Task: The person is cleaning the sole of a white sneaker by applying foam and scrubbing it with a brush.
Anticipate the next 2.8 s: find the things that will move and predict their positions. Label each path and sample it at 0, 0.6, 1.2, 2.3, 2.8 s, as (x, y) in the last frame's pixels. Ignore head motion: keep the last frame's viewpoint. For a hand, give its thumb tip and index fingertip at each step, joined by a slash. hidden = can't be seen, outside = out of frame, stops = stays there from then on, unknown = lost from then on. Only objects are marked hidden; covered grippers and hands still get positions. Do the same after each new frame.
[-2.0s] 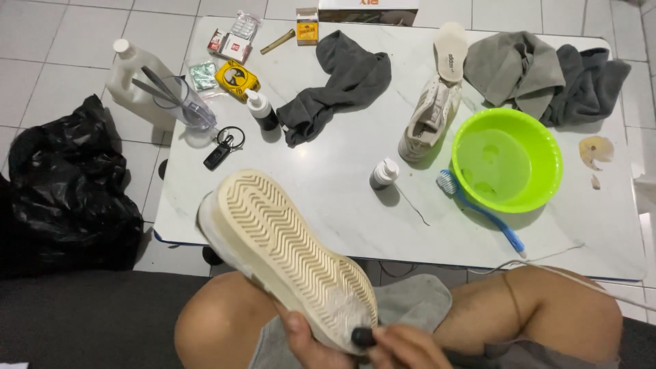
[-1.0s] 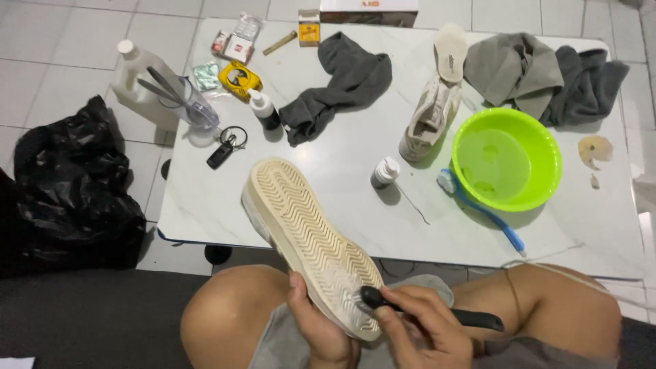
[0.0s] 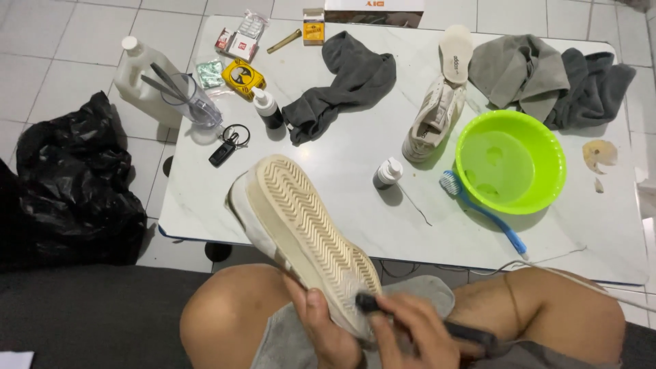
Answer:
white sneaker with cream herringbone sole: (306, 244) (310, 244) (304, 238) (316, 241) (324, 239)
left hand: (319, 300)/(291, 248) (318, 302)/(296, 247) (319, 300)/(293, 245) (327, 294)/(303, 240) (322, 283)/(312, 233)
right hand: (374, 318)/(383, 299) (376, 328)/(388, 312) (377, 327)/(390, 313) (378, 327)/(389, 314) (379, 321)/(389, 305)

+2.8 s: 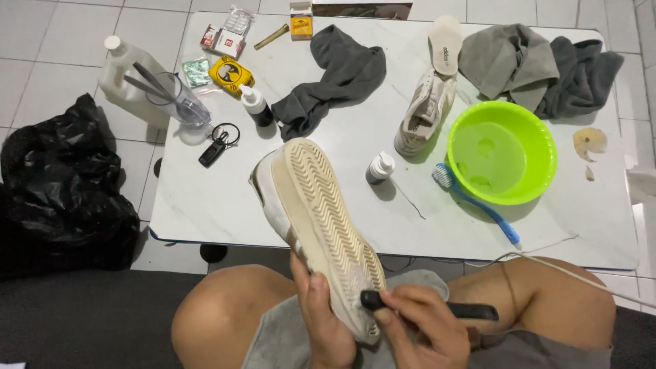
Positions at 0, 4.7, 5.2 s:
black scrubbing brush: (428, 307) (565, 156) (583, 158)
right hand: (377, 317)/(387, 300) (556, 155)/(558, 154) (576, 150)/(571, 149)

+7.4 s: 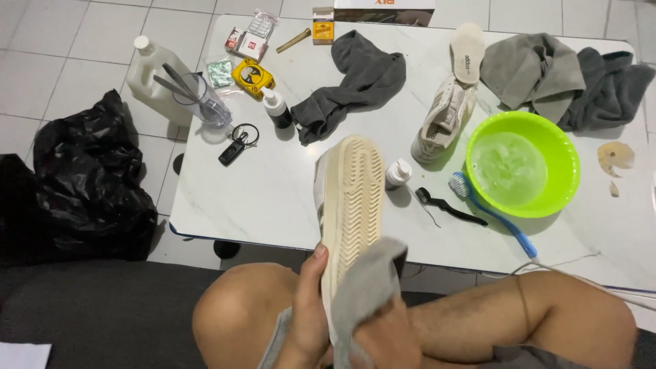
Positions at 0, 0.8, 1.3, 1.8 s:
white sneaker with cream herringbone sole: (352, 231) (363, 238) (359, 227) (353, 242)
light gray wiping cloth: hidden hidden (383, 298) (434, 323)
left hand: (321, 253)/(352, 232) (316, 250)/(358, 229) (329, 263)/(356, 226) (307, 258)/(347, 234)

